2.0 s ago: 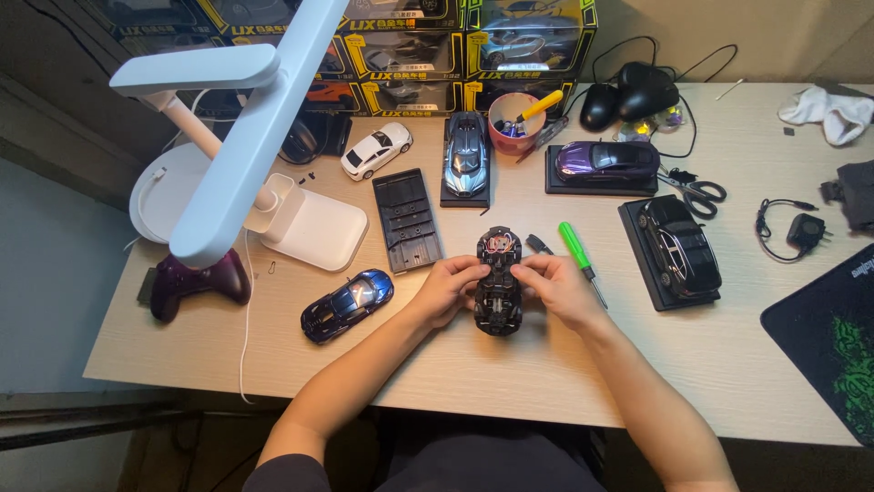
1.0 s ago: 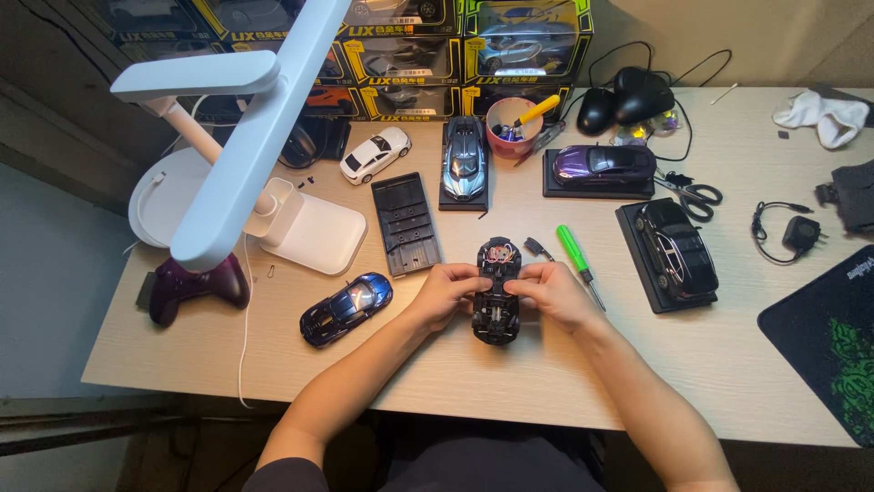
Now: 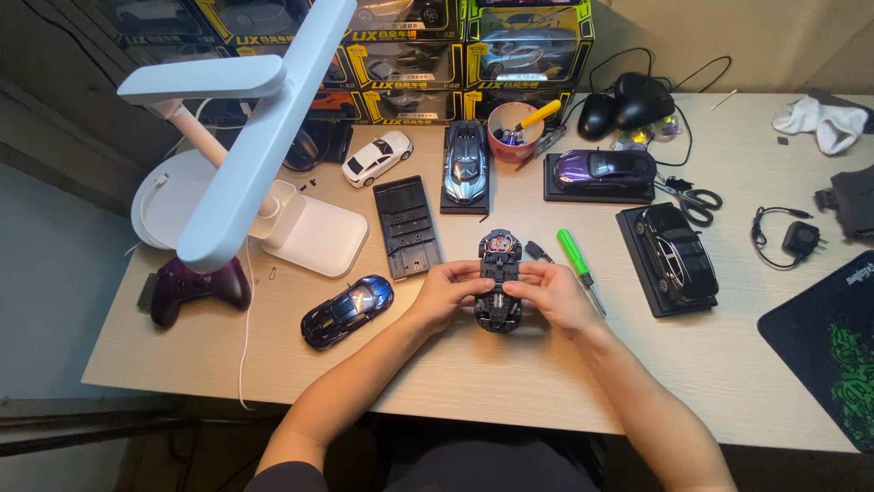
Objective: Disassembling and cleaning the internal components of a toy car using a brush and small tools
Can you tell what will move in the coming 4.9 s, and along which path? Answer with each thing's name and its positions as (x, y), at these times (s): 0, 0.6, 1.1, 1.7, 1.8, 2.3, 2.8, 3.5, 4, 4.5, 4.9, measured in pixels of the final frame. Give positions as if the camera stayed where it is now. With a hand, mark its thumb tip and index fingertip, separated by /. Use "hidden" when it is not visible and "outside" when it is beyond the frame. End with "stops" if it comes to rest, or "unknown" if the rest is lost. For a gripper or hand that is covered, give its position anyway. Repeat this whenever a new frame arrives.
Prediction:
left hand: (498, 283)/(494, 265) (503, 291)/(495, 260) (504, 298)/(493, 266) (503, 300)/(495, 273) (501, 300)/(492, 272) (502, 298)/(494, 271) (495, 299)/(478, 271) (494, 302)/(474, 278) (494, 303)/(472, 279) (479, 301)/(455, 274) (483, 342)/(456, 285)
right hand: (499, 289)/(499, 273) (500, 291)/(502, 260) (497, 300)/(501, 262) (493, 294)/(493, 268) (493, 295)/(494, 267) (491, 294)/(494, 265) (497, 294)/(506, 262) (496, 296)/(508, 265) (496, 295)/(512, 269) (518, 277)/(517, 268) (511, 285)/(511, 271)

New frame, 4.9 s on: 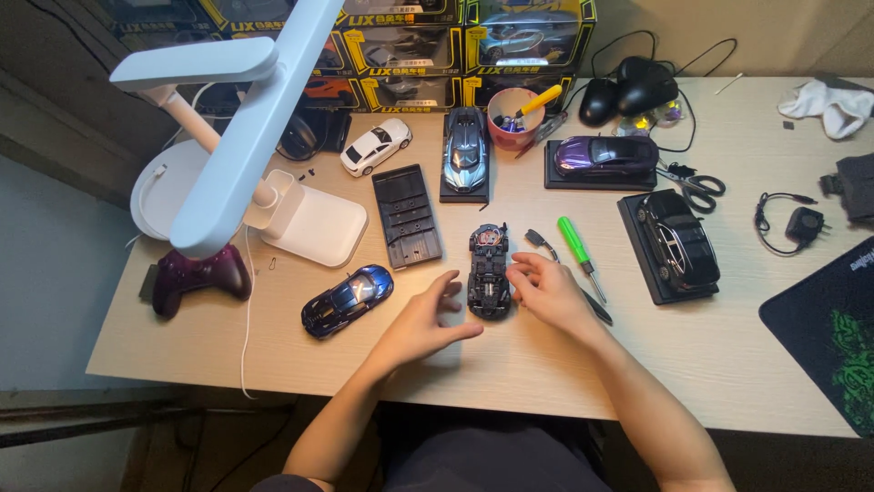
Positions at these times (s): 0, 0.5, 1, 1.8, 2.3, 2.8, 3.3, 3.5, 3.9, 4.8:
blue toy car body shell: (347, 301) (347, 301) (354, 298) (404, 253) (439, 234) (442, 247) stops
purple and black toothbrush: (559, 261) (559, 261) (559, 261) (566, 251) (445, 252) (441, 266) (446, 286) (445, 282) (458, 273) (447, 292)
green-handled screwdriver: (579, 256) (579, 256) (579, 256) (585, 255) (559, 273) stops
left hand: (482, 331)/(456, 274) (483, 344)/(453, 283) (370, 325)/(352, 278) (388, 227)/(422, 227) (425, 210)/(461, 206) (446, 238)/(460, 227) (443, 233)/(453, 231) (440, 230)/(450, 228) (444, 231)/(458, 229) (420, 223)/(460, 216)
right hand: (511, 273)/(511, 260) (503, 282)/(505, 268) (535, 262)/(544, 247) (553, 241)/(555, 234) (491, 245)/(473, 237) (486, 257)/(468, 255) (486, 268)/(466, 268) (487, 269)/(465, 265) (495, 259)/(472, 253) (487, 274)/(461, 269)

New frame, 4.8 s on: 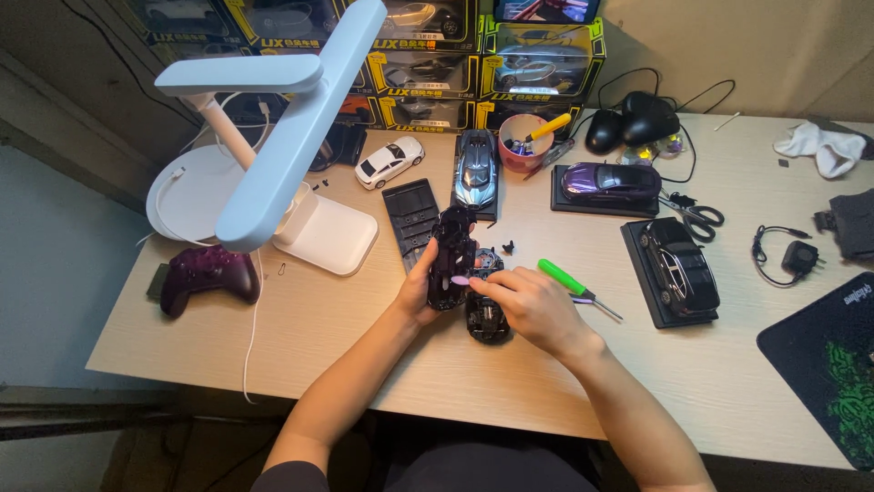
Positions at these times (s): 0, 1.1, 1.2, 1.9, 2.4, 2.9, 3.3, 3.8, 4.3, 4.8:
blue toy car body shell: (451, 258) (422, 241) (424, 242) (423, 243) (427, 243) (424, 240) (438, 246) (447, 250) (440, 246) (440, 246)
purple and black toothbrush: (492, 288) (482, 279) (472, 291) (473, 277) (472, 282) stops
left hand: (433, 236)/(471, 232) (392, 226)/(432, 207) (391, 228)/(433, 206) (382, 224)/(434, 207) (387, 228)/(443, 210) (380, 227)/(433, 204) (406, 239)/(449, 215) (422, 246)/(457, 220) (409, 237)/(449, 214) (410, 235)/(447, 214)
right hand: (497, 288)/(472, 283) (486, 292)/(467, 273) (478, 303)/(458, 284) (487, 299)/(468, 278) (482, 300)/(466, 288) (485, 302)/(469, 292) (474, 302)/(464, 286) stops

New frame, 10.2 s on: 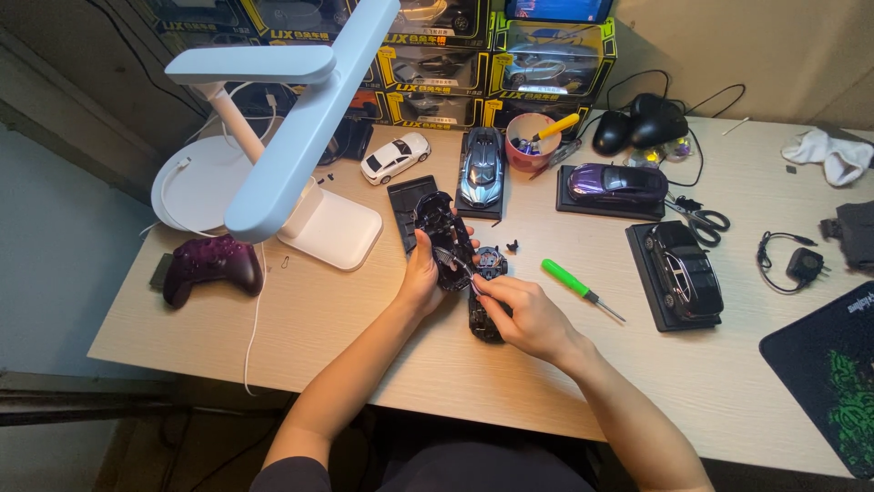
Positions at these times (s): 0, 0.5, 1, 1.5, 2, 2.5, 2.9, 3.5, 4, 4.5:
purple and black toothbrush: (475, 284) (477, 282) (485, 290) (501, 272) (499, 276) (500, 274) (498, 277) (499, 280) stops
right hand: (483, 298)/(470, 284) (483, 295)/(470, 280) (495, 305)/(482, 297) (515, 283)/(499, 276) (514, 288)/(498, 281) (515, 290)/(498, 281) (512, 293)/(494, 286) (511, 296)/(496, 288) (505, 308)/(488, 300) (508, 301)/(493, 294)

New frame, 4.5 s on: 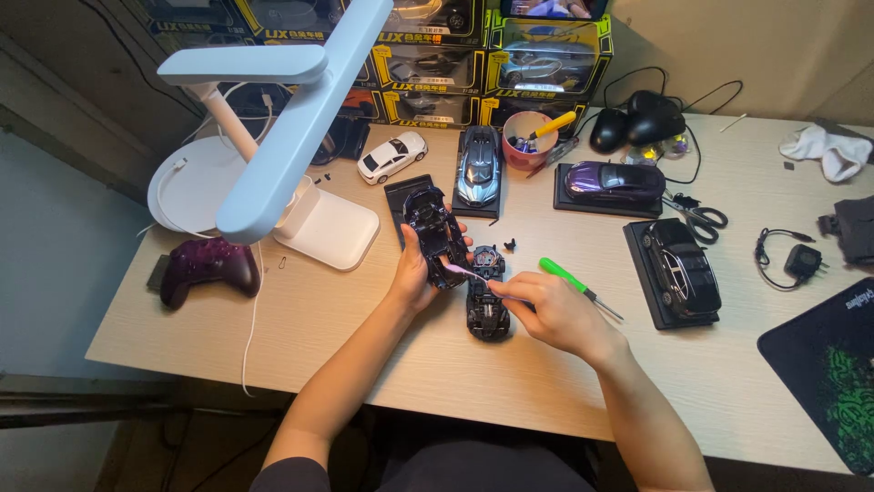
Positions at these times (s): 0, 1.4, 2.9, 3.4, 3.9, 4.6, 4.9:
blue toy car body shell: (434, 238) (428, 236) (418, 231) (449, 256) (448, 249) (391, 219) (429, 225)
purple and black toothbrush: (492, 284) (488, 287) (523, 238) (502, 254) (506, 261) (421, 420) (460, 389)
left hand: (399, 222)/(449, 205) (391, 219)/(443, 203) (365, 218)/(429, 198) (417, 232)/(477, 232) (435, 248)/(462, 227) (358, 207)/(398, 184) (421, 234)/(434, 201)
right hand: (503, 300)/(489, 294) (499, 305)/(483, 297) (531, 256)/(524, 233) (508, 267)/(498, 263) (515, 278)/(504, 273) (418, 432)/(427, 432) (452, 406)/(446, 392)

